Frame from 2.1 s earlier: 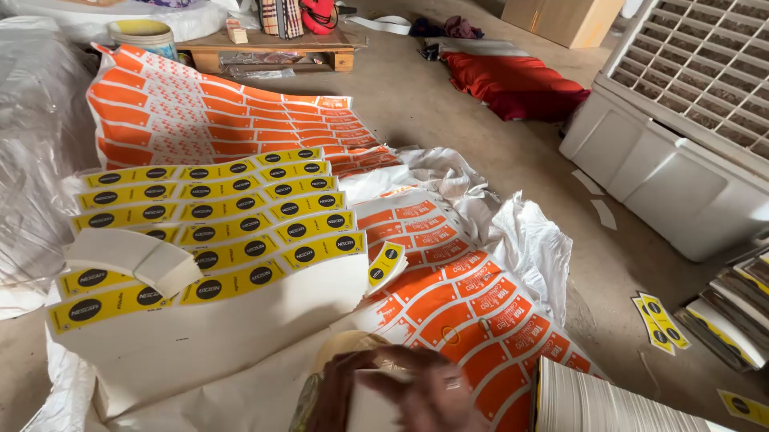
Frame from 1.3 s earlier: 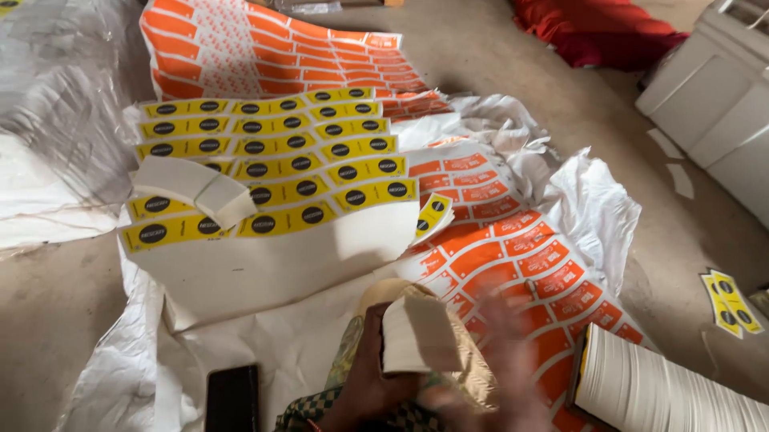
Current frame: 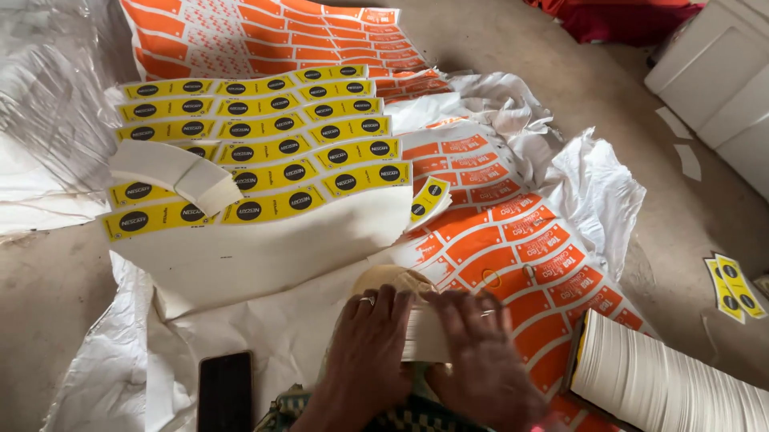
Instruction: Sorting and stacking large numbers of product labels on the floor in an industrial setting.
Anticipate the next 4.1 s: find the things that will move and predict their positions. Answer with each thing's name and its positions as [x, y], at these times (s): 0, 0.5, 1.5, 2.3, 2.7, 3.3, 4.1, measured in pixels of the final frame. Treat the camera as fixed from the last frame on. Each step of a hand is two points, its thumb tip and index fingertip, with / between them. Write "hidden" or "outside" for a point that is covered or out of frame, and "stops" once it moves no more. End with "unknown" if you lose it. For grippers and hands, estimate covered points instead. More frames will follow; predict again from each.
thick stack of yellow Nescafe labels: [424, 332] [410, 324] [414, 312] [413, 311] [415, 328] [381, 348] [378, 332]
left hand: [400, 360]/[403, 303] [388, 349]/[397, 283] [419, 354]/[399, 269] [417, 350]/[401, 266] [401, 361]/[395, 293] [422, 384]/[388, 303] [411, 373]/[380, 297]
right hand: [424, 370]/[429, 288] [414, 360]/[430, 285] [418, 340]/[420, 274] [403, 345]/[428, 274] [430, 359]/[417, 286] [360, 428]/[392, 320] [367, 415]/[386, 313]

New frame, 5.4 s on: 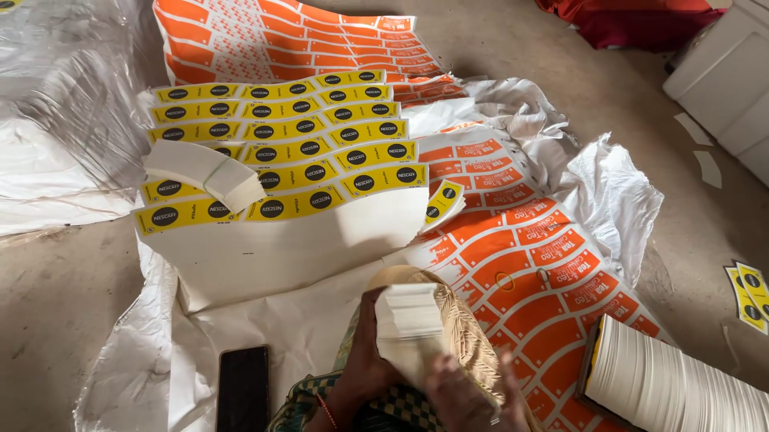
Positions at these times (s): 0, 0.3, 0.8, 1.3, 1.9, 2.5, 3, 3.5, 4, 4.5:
thick stack of yellow Nescafe labels: [410, 326] [406, 332] [415, 324] [422, 312] [447, 334] [437, 336] [410, 319] [429, 335] [431, 337] [426, 343]
left hand: [423, 347]/[396, 291] [426, 365]/[399, 295] [423, 361]/[398, 290] [428, 355]/[403, 284] [426, 355]/[427, 290] [417, 356]/[420, 300] [419, 365]/[356, 209] [465, 398]/[431, 259] [408, 365]/[416, 303] [407, 375]/[409, 310]
right hand: outside/[482, 406] [403, 406]/[418, 307] [510, 373]/[522, 306] [497, 299]/[455, 290] [456, 374]/[442, 280] [429, 361]/[452, 298] [429, 355]/[452, 283] [432, 364]/[442, 295] [428, 368]/[439, 299] [415, 372]/[429, 300]

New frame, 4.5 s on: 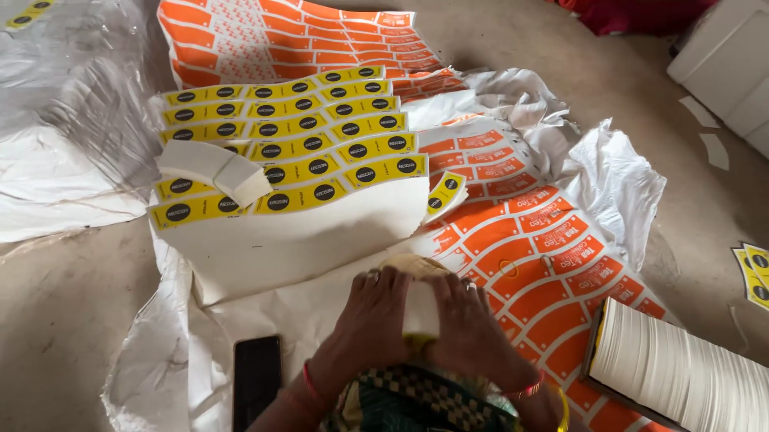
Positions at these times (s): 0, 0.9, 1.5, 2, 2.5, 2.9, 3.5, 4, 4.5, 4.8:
thick stack of yellow Nescafe labels: [421, 312] [412, 314] [570, 316] outside outside outside outside hidden hidden hidden
small stack of yellow Nescafe labels: [445, 196] [445, 196] [445, 196] [445, 196] [445, 196] [445, 196] [445, 196] [445, 196] [445, 196] [426, 177]
left hand: [404, 343]/[405, 283] [387, 335]/[392, 280] [515, 335]/[555, 262] [486, 287]/[489, 268] [488, 294]/[487, 275] [487, 293]/[486, 277] [493, 292]/[493, 277] [507, 289]/[504, 280] [494, 252]/[491, 236] [465, 241]/[461, 226]
right hand: [412, 341]/[424, 274] [419, 346]/[434, 277] [570, 367]/[615, 305] outside outside outside outside outside [508, 239]/[505, 233] [428, 186]/[433, 195]

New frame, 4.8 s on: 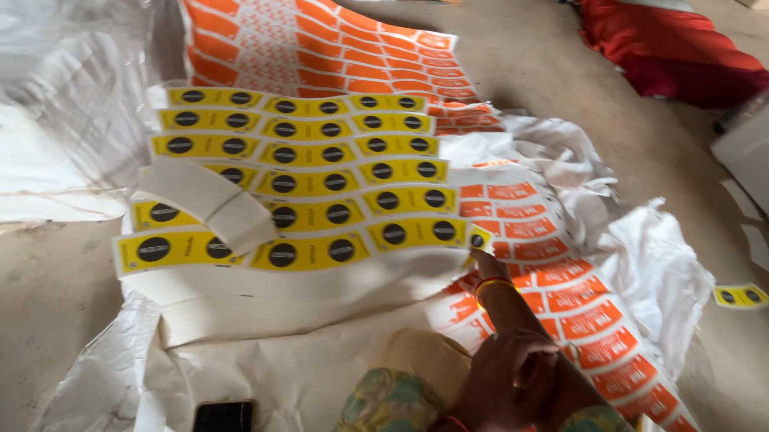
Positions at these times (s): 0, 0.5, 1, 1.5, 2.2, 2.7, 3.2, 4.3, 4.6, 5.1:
small stack of yellow Nescafe labels: [479, 244] [492, 233] [504, 223] [501, 278] outside outside outside outside outside outside
left hand: [550, 366]/[549, 347] [501, 315]/[499, 309] [500, 313]/[505, 303] [475, 429]/[489, 386] outside/[436, 398] outside/[452, 408] outside/[462, 389] outside/[441, 402] outside/[445, 397] outside/[465, 402]
right hand: [473, 248]/[475, 256] [439, 230]/[446, 236] [507, 222]/[521, 223] outside/[435, 394] outside/[546, 410] outside outside/[494, 387] outside/[524, 427] outside outside/[492, 405]

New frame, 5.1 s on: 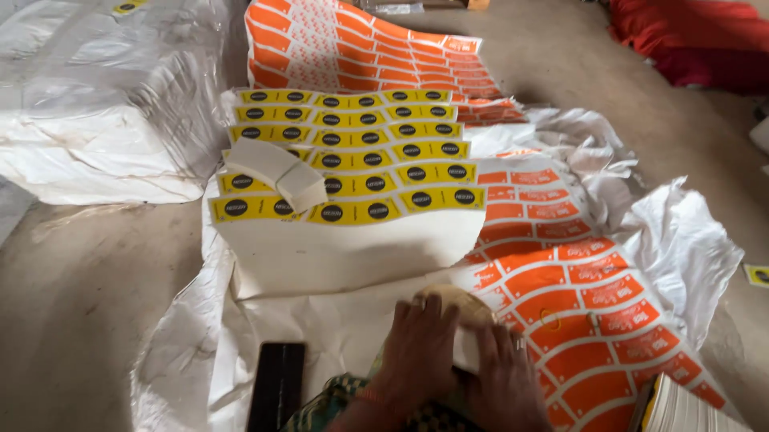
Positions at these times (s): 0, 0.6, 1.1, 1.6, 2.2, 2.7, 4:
small stack of yellow Nescafe labels: [466, 349] [483, 359] [479, 366] [442, 369] [526, 383] outside outside
left hand: [452, 355]/[453, 313] [458, 364]/[455, 330] [451, 376]/[457, 333] [467, 386]/[449, 329] [487, 387]/[504, 346] [458, 335]/[462, 312] [441, 332]/[442, 316]
right hand: [460, 368]/[478, 321] [500, 383]/[492, 327] [470, 389]/[478, 331] [444, 399]/[435, 322] [508, 408]/[527, 349] outside outside

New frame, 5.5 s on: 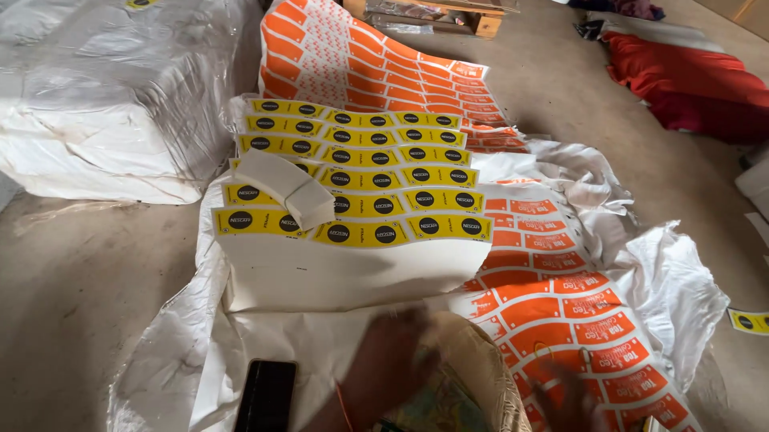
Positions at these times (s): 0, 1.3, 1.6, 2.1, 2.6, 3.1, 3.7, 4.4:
thin bundle of yellow Nescafe labels: [449, 228] [439, 216] [441, 202] [594, 245] [509, 334] stops
thin bundle of yellow Nescafe labels: hidden hidden hidden [428, 235] [428, 235] [428, 231] [429, 227] [472, 211]
left hand: [439, 355]/[431, 329] [480, 202]/[459, 154] [473, 194]/[459, 146] [456, 161]/[446, 139] [458, 171]/[449, 148] [457, 194]/[449, 153] [460, 195]/[452, 155] [452, 197]/[447, 158]

